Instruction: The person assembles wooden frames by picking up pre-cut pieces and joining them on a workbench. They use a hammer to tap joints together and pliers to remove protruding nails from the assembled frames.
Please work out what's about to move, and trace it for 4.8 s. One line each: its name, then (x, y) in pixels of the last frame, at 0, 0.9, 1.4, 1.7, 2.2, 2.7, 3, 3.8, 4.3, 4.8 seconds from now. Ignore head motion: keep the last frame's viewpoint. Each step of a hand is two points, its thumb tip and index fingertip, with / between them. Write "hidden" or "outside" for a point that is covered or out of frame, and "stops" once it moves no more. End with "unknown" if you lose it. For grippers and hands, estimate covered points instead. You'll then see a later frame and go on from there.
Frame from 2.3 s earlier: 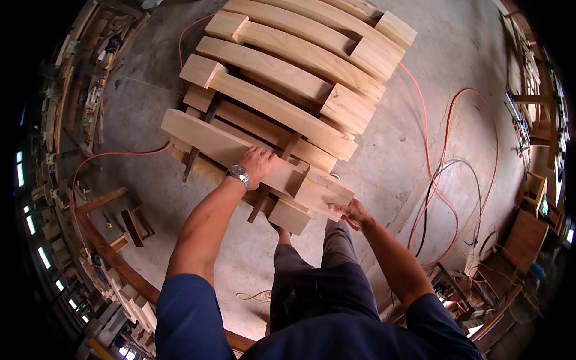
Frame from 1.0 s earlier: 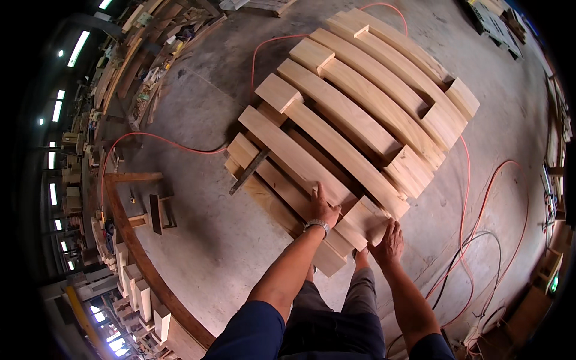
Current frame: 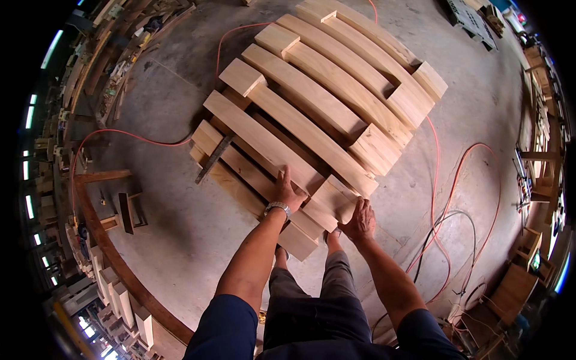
curved wooden beam with block end: (144, 327) (144, 327) (144, 327) (144, 327) (145, 332) (146, 335) (154, 344) (172, 352) (207, 324) (236, 246)
left hand: (306, 195)/(285, 165) (239, 290)/(233, 281) (240, 315)/(239, 314) (222, 319)/(223, 316) (153, 309)/(163, 301) (156, 310)/(162, 303) (186, 328)/(189, 319) (185, 343)/(185, 332) (200, 310)/(203, 299) (229, 216)/(238, 217)
right hand: (342, 222)/(359, 198) (345, 297)/(365, 287) (307, 285)/(314, 285) (327, 297)/(331, 300) (270, 304)/(275, 299) (191, 316)/(197, 314) (173, 322)/(179, 313) (252, 356)/(254, 337) (321, 337)/(324, 319) (323, 313)/(327, 301)

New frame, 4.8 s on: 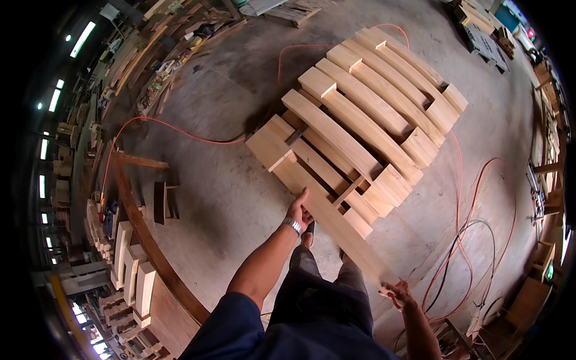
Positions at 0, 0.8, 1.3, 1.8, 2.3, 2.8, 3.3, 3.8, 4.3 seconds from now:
curved wooden beam with block end: (320, 209) (322, 170) (320, 171) (322, 168) (319, 163) (320, 164) (324, 165) stops
left hand: (305, 190)/(310, 195) (316, 160)/(312, 163) (313, 161)/(305, 164) (315, 160)/(311, 163) (318, 162)/(310, 165) (319, 162)/(309, 165) (302, 217)/(295, 209) (247, 307)/(247, 307) (213, 298)/(215, 295)
right hand: (383, 285)/(383, 277) (370, 227)/(370, 228) (365, 228)/(374, 226) (369, 230)/(382, 217) (370, 232)/(382, 219) (373, 230)/(385, 218) (373, 238)/(390, 225) (325, 277)/(335, 270) (360, 295)/(363, 300)

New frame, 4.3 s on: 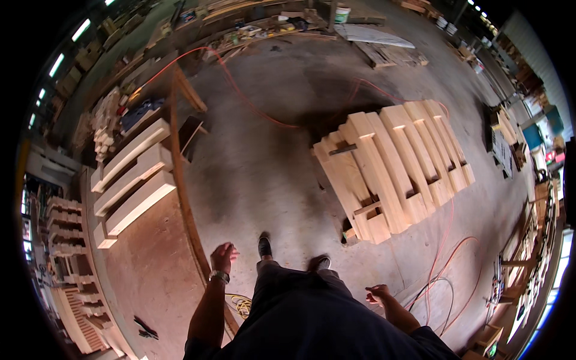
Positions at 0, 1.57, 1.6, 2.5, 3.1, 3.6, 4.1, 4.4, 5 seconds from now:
curved wooden beam with block end: (137, 207) (197, 250) (198, 250) (300, 120) (350, 189) (352, 189) (364, 187) (360, 187) (363, 182)
left hand: (232, 244)/(232, 243) (234, 250)/(234, 241) (236, 253)/(235, 242) (338, 153)/(324, 129) (344, 167)/(335, 168) (351, 177)/(341, 178) (364, 176)/(348, 175) (356, 176)/(339, 173) (362, 178)/(343, 176)
right hand: (365, 289)/(367, 294) (271, 246)/(278, 242) (274, 247)/(281, 244) (360, 246)/(348, 252) (392, 244)/(378, 244) (384, 243)/(370, 245) (390, 233)/(374, 240) (385, 233)/(371, 244) (386, 234)/(372, 245)

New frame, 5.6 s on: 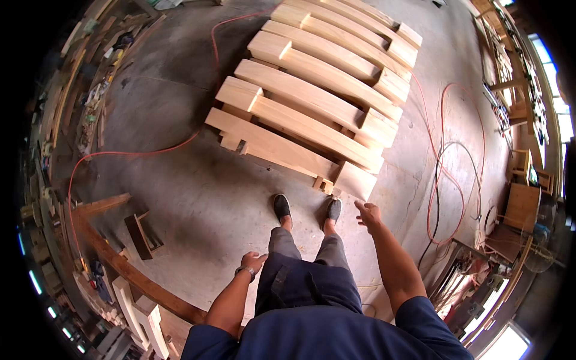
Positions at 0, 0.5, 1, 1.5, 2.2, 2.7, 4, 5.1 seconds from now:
curved wooden beam with block end: (288, 154) (288, 154) (288, 154) (288, 154) (288, 154) (288, 154) (287, 175) (288, 185)
left hand: (266, 256)/(257, 254) (270, 278)/(270, 280) (271, 290)/(270, 290) (260, 293)/(258, 294) (265, 295)/(264, 297) (277, 277)/(275, 281) (277, 154)/(261, 168) (259, 165)/(267, 166)
right hand: (356, 202)/(361, 207) (332, 232)/(338, 234) (366, 259)/(369, 261) (336, 281)/(340, 281) (362, 251)/(363, 254) (370, 193)/(369, 199) (354, 215)/(344, 216) (354, 219)/(357, 204)

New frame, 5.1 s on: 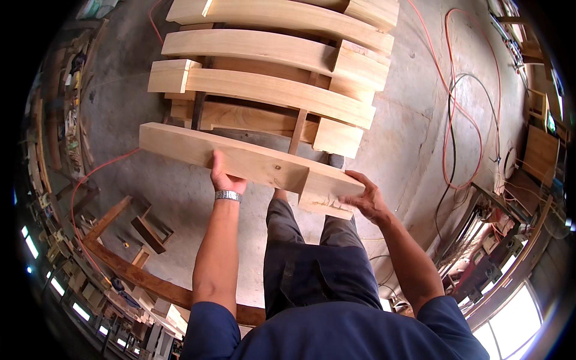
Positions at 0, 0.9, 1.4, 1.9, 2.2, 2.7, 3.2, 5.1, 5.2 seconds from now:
curved wooden beam with block end: (252, 165) (259, 138) (261, 128) (260, 129) (260, 126) (264, 123) (254, 107) stops
left hand: (212, 152)/(226, 145) (246, 119)/(245, 126) (252, 110)/(239, 124) (253, 110)/(235, 124) (255, 109)/(243, 122) (255, 109)/(250, 123) (236, 235)/(233, 241) (177, 309)/(157, 309) (176, 309)/(159, 308)
right hand: (341, 199)/(346, 173) (357, 149)/(362, 147) (355, 145)/(358, 146) (354, 143)/(358, 151) (355, 143)/(361, 154) (360, 137)/(364, 151) (355, 234)/(361, 240) (215, 254)/(221, 248) (211, 262)/(217, 255)

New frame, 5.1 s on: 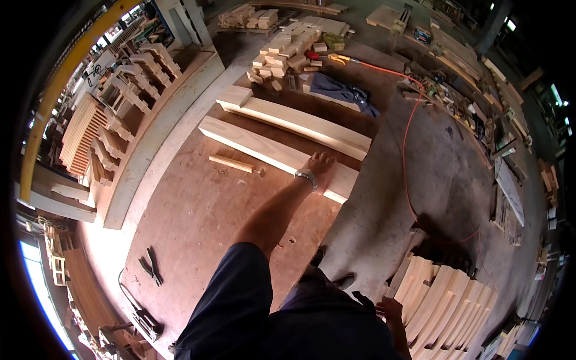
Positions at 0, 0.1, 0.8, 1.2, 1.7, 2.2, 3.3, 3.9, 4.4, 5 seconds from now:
curved wooden beam with block end: (277, 157) (278, 158) (327, 236) (349, 279) (368, 334) (386, 345) (474, 338) (428, 325) (430, 318) (425, 320)
left hand: (322, 192)/(334, 159) (322, 192)/(334, 164) (345, 279)/(370, 249) (331, 275)/(345, 265) (355, 328)/(370, 321) (379, 344)/(392, 340) (461, 346)/(464, 337) (430, 324)/(423, 322) (433, 313)/(424, 312) (427, 314)/(417, 307)
right hand: (384, 298)/(382, 300) (383, 295)/(381, 297) (377, 282)/(371, 278) (390, 322)/(383, 316) outside/(377, 357) outside outside outside outside outside

